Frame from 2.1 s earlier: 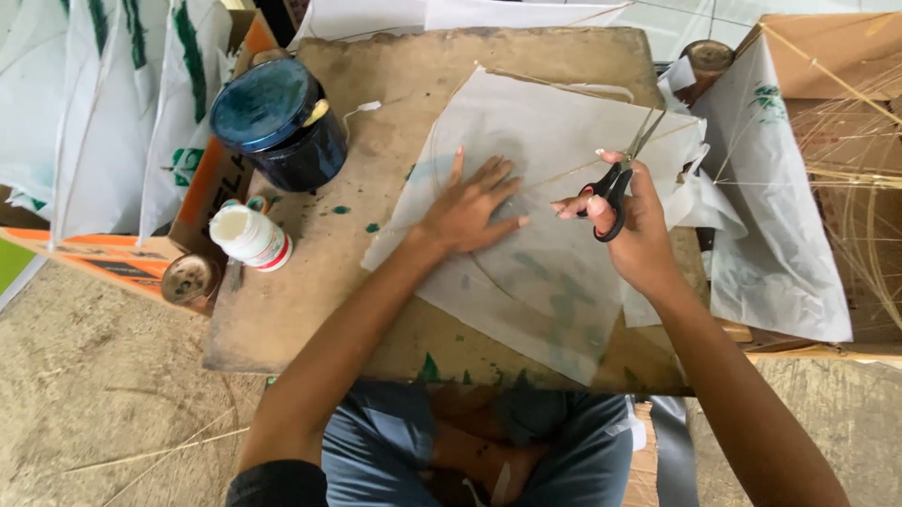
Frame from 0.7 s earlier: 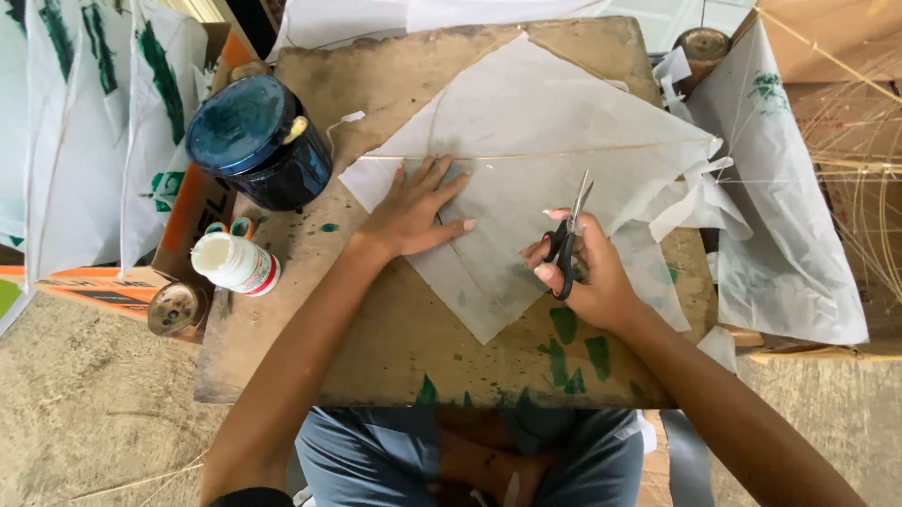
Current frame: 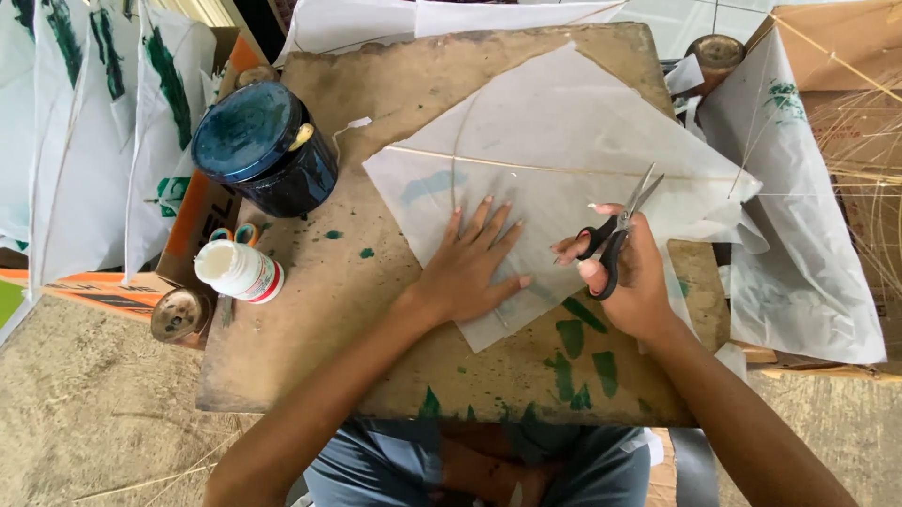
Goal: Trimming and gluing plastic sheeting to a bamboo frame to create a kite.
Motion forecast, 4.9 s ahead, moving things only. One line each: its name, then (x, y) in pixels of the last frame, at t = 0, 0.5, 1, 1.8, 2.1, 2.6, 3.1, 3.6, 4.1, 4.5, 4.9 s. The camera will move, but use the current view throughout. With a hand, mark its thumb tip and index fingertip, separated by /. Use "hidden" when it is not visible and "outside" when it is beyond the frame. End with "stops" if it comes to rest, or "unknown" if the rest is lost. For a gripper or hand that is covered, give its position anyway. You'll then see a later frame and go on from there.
black-handled scissors: (619, 232) (596, 238) (560, 263) (508, 289) (500, 306) (504, 345) (498, 336) (496, 335) (495, 341) (490, 356) (489, 351)
white plastic kite with bamboo frame: (547, 180) (561, 166) (554, 182) (549, 202) (549, 202) (550, 205) (548, 206) (550, 217) stops
left hand: (534, 280)/(521, 225) (494, 240)/(489, 192) (458, 256)/(430, 202) (450, 298)/(438, 259) (445, 303)/(439, 263) (440, 305)/(442, 268) (444, 303)/(440, 265) (451, 305)/(455, 298) (452, 307)/(454, 307) stops
right hand: (577, 263)/(593, 211) (560, 271)/(573, 221) (527, 294)/(537, 246) (497, 314)/(488, 282) (494, 326)/(480, 301) (496, 335)/(495, 358) (483, 327)/(487, 334) (483, 329)/(486, 346) (482, 330)/(482, 342) (466, 346)/(485, 362) (465, 340)/(490, 361)

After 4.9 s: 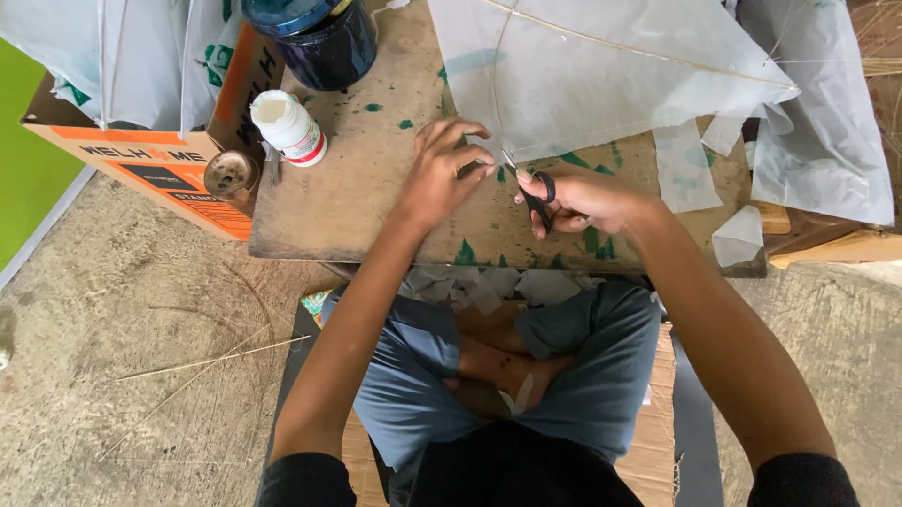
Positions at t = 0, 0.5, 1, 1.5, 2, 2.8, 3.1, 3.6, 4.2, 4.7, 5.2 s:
black-handled scissors: (528, 190) (529, 189) (526, 183) (525, 184) (513, 171) (505, 169) (506, 167) (503, 165) (520, 177) (528, 97) (507, 93)
left hand: (489, 168)/(490, 168) (487, 168)/(489, 165) (486, 168)/(488, 165) (486, 166)/(488, 164) (487, 166)/(488, 165) (490, 168)/(489, 165) (491, 171)/(489, 166) (486, 169)/(488, 165) (448, 117)/(450, 99) (469, 151)/(446, 122) (460, 149)/(446, 132)
right hand: (509, 173)/(527, 206) (507, 180)/(534, 207) (508, 183)/(531, 207) (506, 178)/(530, 205) (502, 157)/(519, 205) (492, 159)/(506, 193) (493, 150)/(508, 190) (483, 158)/(504, 185) (504, 166)/(516, 202) (526, 94)/(514, 125) (496, 97)/(489, 106)

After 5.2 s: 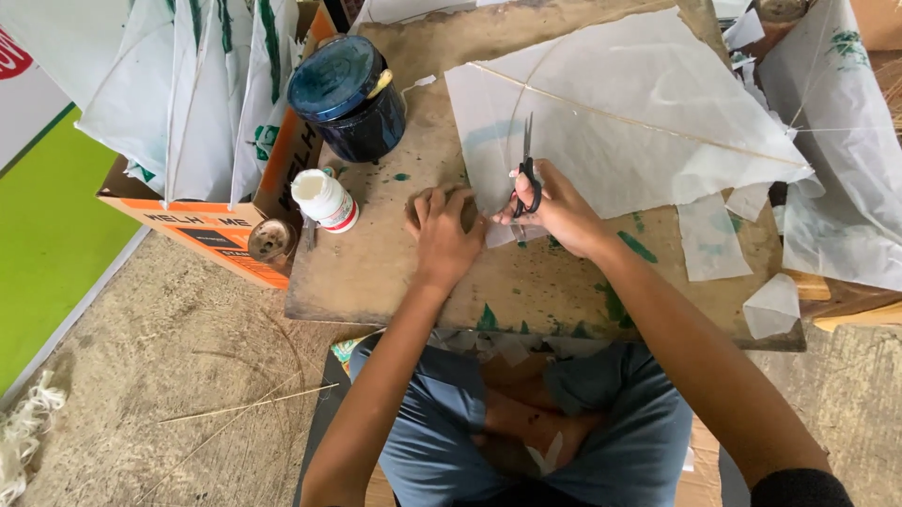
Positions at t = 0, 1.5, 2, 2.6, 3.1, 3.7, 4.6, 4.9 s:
black-handled scissors: (527, 169) (559, 157) (534, 176) (546, 188) stops
left hand: (483, 215)/(470, 198) (504, 225)/(489, 208) (478, 220)/(478, 209) (486, 222)/(478, 207) (480, 221)/(480, 205) (485, 241)/(486, 200) (498, 228)/(479, 194) (503, 227)/(482, 222)
right hand: (516, 176)/(510, 178) (545, 176)/(540, 161) (512, 205)/(520, 174) (531, 213)/(531, 188) stops

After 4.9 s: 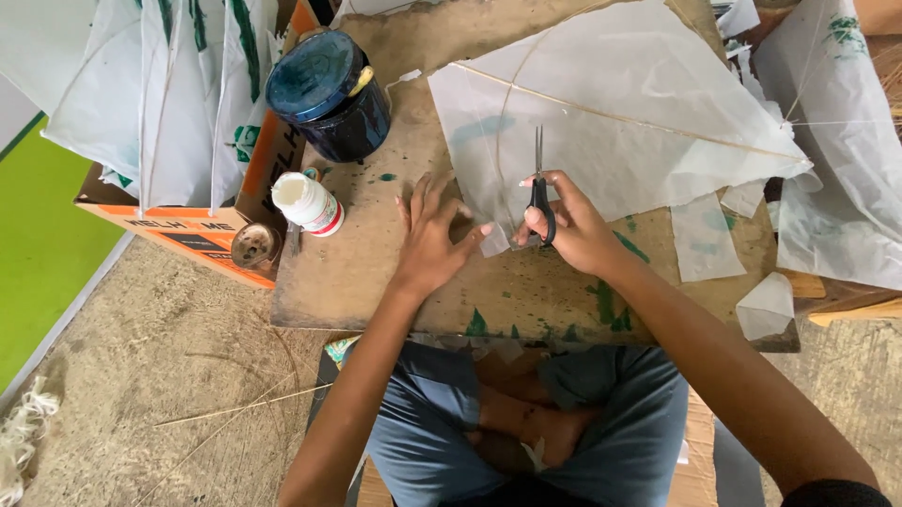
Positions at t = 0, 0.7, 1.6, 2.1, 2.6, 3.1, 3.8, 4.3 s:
black-handled scissors: (538, 187) (539, 187) (540, 195) (515, 244) (512, 229) (511, 221) (514, 224) (511, 217)
left hand: (491, 228)/(470, 222) (504, 252)/(491, 229) (484, 228)/(490, 226) (472, 215)/(477, 215) (477, 219)/(478, 221) (477, 221)/(477, 221) (483, 236)/(470, 198) (489, 233)/(477, 198)
right hand: (525, 211)/(522, 189) (527, 211)/(524, 187) (546, 196)/(524, 197) (497, 234)/(509, 257) (491, 213)/(507, 238) (490, 212)/(505, 228) (495, 221)/(508, 227) (490, 208)/(508, 222)

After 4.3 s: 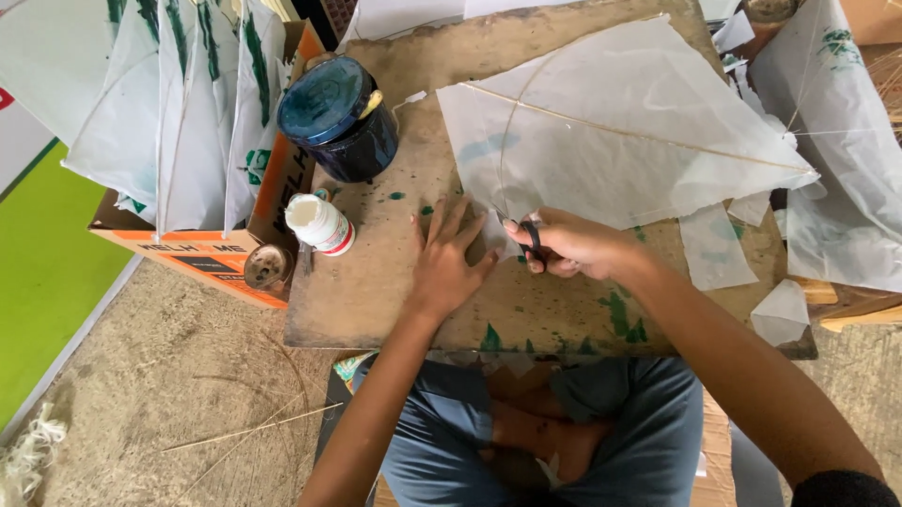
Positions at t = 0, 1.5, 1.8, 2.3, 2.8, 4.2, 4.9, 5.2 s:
black-handled scissors: (521, 235) (529, 242) (527, 242) (534, 250) (533, 248) (524, 233) (521, 234) (510, 228)
left hand: (500, 252)/(486, 217) (488, 226)/(486, 227) (492, 227)/(483, 225) (492, 239)/(489, 236) (493, 241)/(491, 241) (481, 230)/(481, 229) stops
right hand: (501, 227)/(519, 240) (513, 233)/(529, 255) (510, 233)/(529, 255) (519, 245)/(535, 262) (516, 251)/(532, 255) (504, 224)/(518, 233) (503, 224)/(508, 203) (491, 219)/(507, 196)

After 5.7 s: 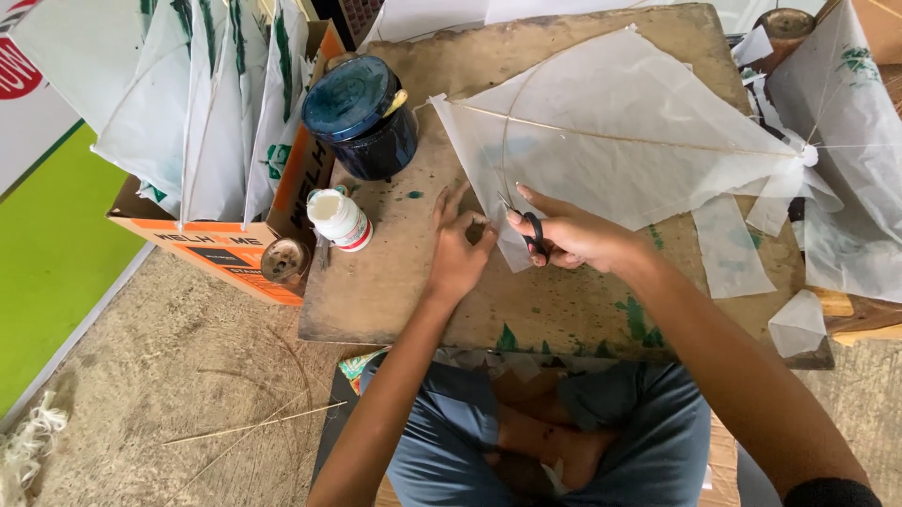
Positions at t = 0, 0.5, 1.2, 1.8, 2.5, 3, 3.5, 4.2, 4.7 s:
black-handled scissors: (521, 224) (523, 219) (511, 216) (514, 214) (505, 204) (501, 203) (498, 199) (489, 195) (487, 185)
right hand: (504, 217)/(522, 192) (508, 207)/(517, 200) (489, 203)/(506, 191) (496, 207)/(509, 192) (489, 196)/(497, 184) (484, 198)/(494, 184) (478, 183)/(489, 176) (471, 191)/(492, 172) (466, 173)/(489, 162)

